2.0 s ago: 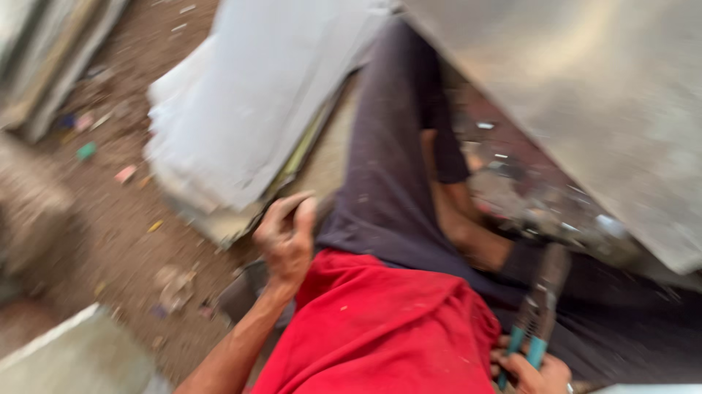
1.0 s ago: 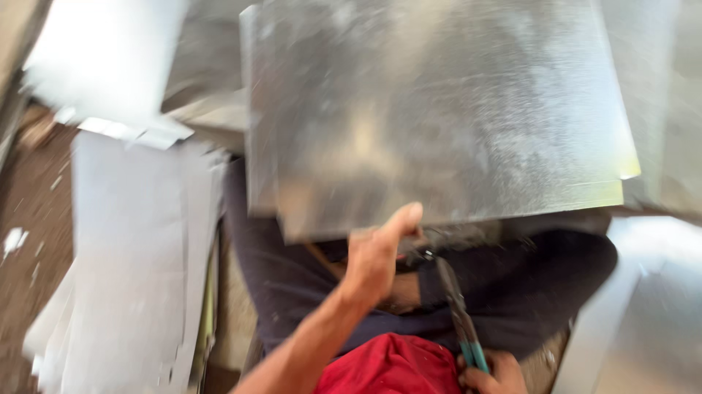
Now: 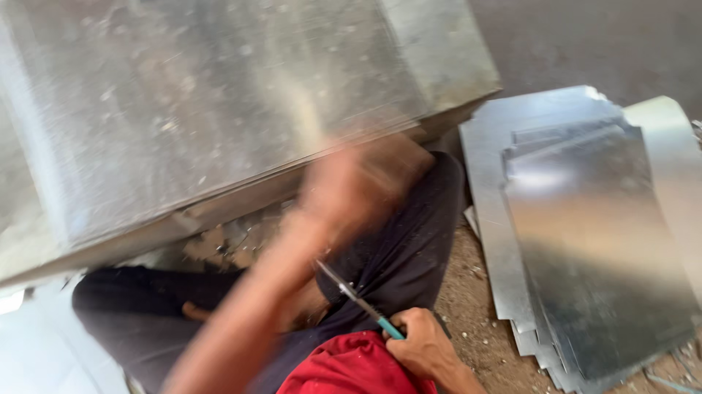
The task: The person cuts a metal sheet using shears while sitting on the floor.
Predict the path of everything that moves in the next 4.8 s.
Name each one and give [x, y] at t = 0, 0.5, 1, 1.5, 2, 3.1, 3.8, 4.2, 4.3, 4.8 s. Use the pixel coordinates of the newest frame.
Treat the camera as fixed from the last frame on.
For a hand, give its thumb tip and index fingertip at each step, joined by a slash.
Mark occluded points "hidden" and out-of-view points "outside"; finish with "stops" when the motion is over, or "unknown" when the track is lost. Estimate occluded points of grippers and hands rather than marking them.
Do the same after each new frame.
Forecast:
metal shears with teal handles: [356, 299] [373, 292] [284, 304] [270, 291] [280, 291] [344, 265] [364, 272] [367, 270] [364, 273] [263, 288]
shiny metal sheet: [208, 88] [208, 88] [190, 124] [196, 143] [197, 147] [180, 176] [152, 181] [121, 178] [112, 186] [219, 147]
left hand: [386, 167]/[392, 136] [162, 213]/[116, 191] [166, 279]/[179, 271] [162, 277]/[169, 265] [148, 252]/[160, 261] [305, 224]/[307, 213] [293, 209]/[294, 204] [103, 267]/[121, 254] [52, 275]/[74, 268] [177, 272]/[187, 262]
right hand: [394, 339]/[391, 338] [399, 338]/[395, 327] [315, 363]/[301, 348] [280, 354]/[274, 312] [290, 335]/[293, 335] [336, 329]/[331, 296] [369, 315]/[365, 307] [369, 317]/[372, 315] [366, 325]/[365, 323] [276, 356]/[266, 323]

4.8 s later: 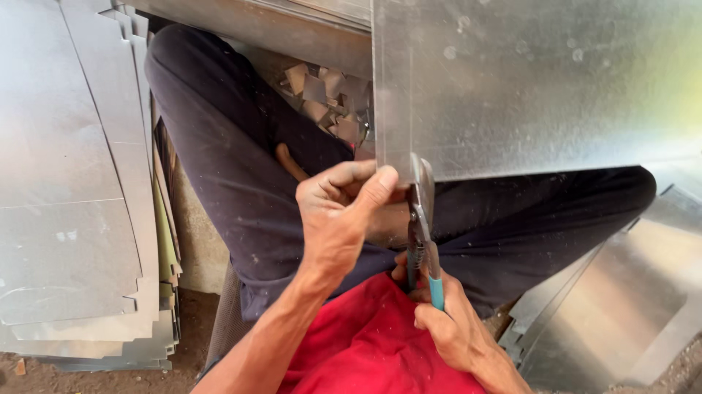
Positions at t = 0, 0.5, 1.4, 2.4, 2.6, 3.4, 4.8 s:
metal shears with teal handles: [423, 235] [427, 234] [529, 260] [525, 275] [518, 260] [412, 224] [494, 261]
shiny metal sheet: [543, 66] [536, 62] [426, 43] [376, 25] [382, 24] [515, 45] [375, 35]
left hand: [385, 180]/[390, 172] [389, 168]/[392, 166] [549, 204]/[544, 189] [567, 197]/[558, 191] [506, 202]/[497, 191] [360, 167]/[365, 159] [483, 167]/[482, 168]
right hand: [425, 317]/[402, 268] [425, 298]/[418, 292] [495, 318]/[484, 271] [511, 310]/[504, 303] [503, 308]/[496, 305] [415, 306]/[392, 267] [476, 322]/[456, 281]

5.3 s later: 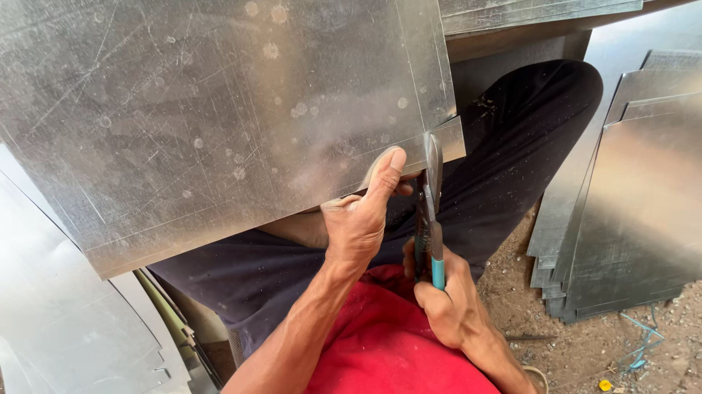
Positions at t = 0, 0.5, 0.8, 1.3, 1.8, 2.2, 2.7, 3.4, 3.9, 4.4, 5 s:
metal shears with teal handles: [430, 217] [429, 206] [443, 209] [380, 239] [325, 236] [334, 232] [426, 228] [433, 204] [428, 224] [413, 228] [396, 209]
shiny metal sheet: [225, 93] [193, 90] [217, 74] [341, 35] [333, 52] [325, 53] [175, 94] [209, 97] [140, 87] [136, 48] outside
left hand: [398, 164]/[398, 148] [362, 129]/[365, 120] [387, 191]/[379, 173] [242, 219]/[252, 212] [237, 222]/[241, 209] [203, 171]/[221, 187] [321, 159]/[334, 185] [409, 155]/[406, 141] [376, 145]/[372, 148] [295, 176]/[281, 150] [668, 290]/[623, 284]
right hand: [426, 288]/[414, 263] [457, 256]/[453, 248] [448, 266]/[445, 261] [403, 309]/[386, 285] [345, 320]/[329, 279] [356, 295]/[353, 294] [419, 301]/[396, 272] [423, 275]/[413, 257] [447, 268]/[443, 257] [418, 276]/[414, 271] [410, 265]/[407, 255]

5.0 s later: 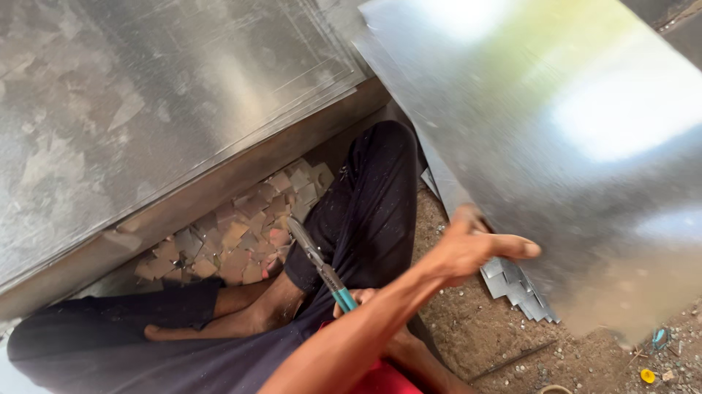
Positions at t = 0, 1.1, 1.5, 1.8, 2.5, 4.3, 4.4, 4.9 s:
metal shears with teal handles: [324, 268] [317, 272] [255, 312] [231, 306] [272, 304] [333, 260] [327, 261] [238, 298]
shiny metal sheet: [559, 153] [487, 167] stops
shiny metal sheet: [154, 98] [44, 184] outside outside outside [41, 261] [25, 271] outside
left hand: [527, 249]/[505, 257] [69, 314]/[87, 311] [129, 325]/[137, 313] [132, 319]/[140, 306] [58, 271]/[104, 301] [30, 356]/[44, 339] outside [135, 315]/[142, 301]
right hand: [353, 313]/[350, 305] [332, 320]/[323, 324] [292, 374]/[273, 355] [257, 372]/[243, 342] [295, 339]/[301, 333] [354, 302]/[358, 305] [348, 308]/[350, 311] [268, 363]/[255, 334]

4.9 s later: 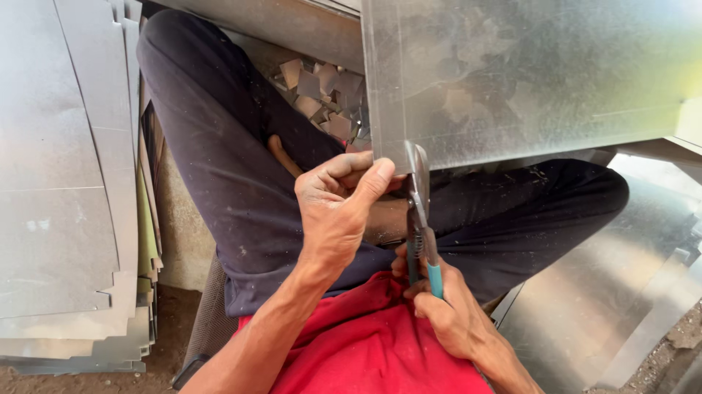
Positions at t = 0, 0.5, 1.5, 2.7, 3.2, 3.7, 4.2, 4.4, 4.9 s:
metal shears with teal handles: [421, 221] [425, 224] [511, 248] [505, 253] [429, 243] [416, 221] [435, 237] [489, 250] [497, 230]
shiny metal sheet: [526, 66] [517, 66] [413, 55] [331, 32] [511, 61] [496, 71] [530, 76] [368, 37] [395, 57]
left hand: [381, 168]/[386, 158] [384, 170]/[388, 164] [527, 193]/[523, 179] [137, 72]/[139, 55] [370, 173]/[374, 162] [377, 180]/[377, 170] [389, 92]/[379, 150] [443, 154]/[442, 182] [502, 177]/[498, 164]
right hand: [422, 302]/[399, 259] [427, 289]/[420, 285] [485, 304]/[474, 264] [481, 302]/[473, 296] [429, 315]/[407, 284] [427, 293]/[410, 272] [450, 289]/[447, 286] [479, 313]/[458, 283] [481, 295]/[465, 258]

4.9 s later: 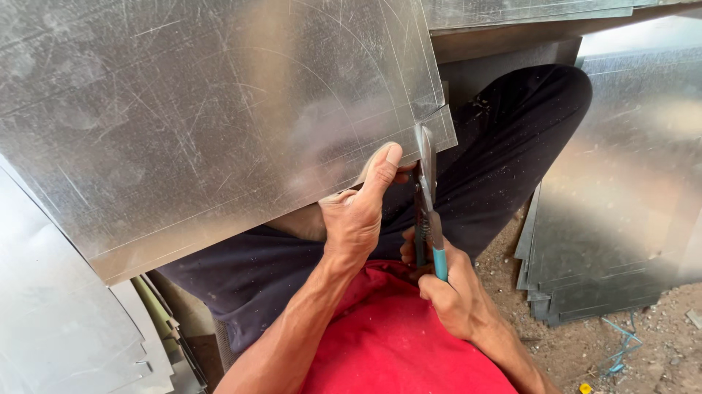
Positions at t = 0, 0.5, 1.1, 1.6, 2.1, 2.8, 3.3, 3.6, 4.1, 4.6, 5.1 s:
metal shears with teal handles: [428, 206] [426, 208] [410, 228] [324, 241] [332, 232] [457, 233] [441, 203] [442, 207] [442, 231] [428, 260] [429, 211]
shiny metal sheet: [219, 98] [178, 95] [156, 119] [281, 75] [270, 86] [209, 80] [244, 74] [246, 67] [170, 42] [360, 68] outside
left hand: [391, 160]/[389, 145] [358, 154]/[356, 143] [81, 220]/[94, 205] [231, 220]/[238, 211] [234, 223]/[242, 213] [396, 159]/[398, 153] [422, 152]/[419, 140] [426, 154]/[423, 140] [410, 186]/[393, 159] [456, 240]/[441, 211] [672, 287]/[650, 279]
right hand: [428, 282]/[410, 244] [454, 249]/[451, 243] [421, 276]/[421, 279] [353, 320]/[325, 284] [357, 298]/[351, 294] [444, 303]/[424, 263] [429, 279]/[417, 246] [430, 262]/[430, 249] [442, 275]/[437, 272] [423, 268]/[414, 265] [426, 269]/[413, 263]

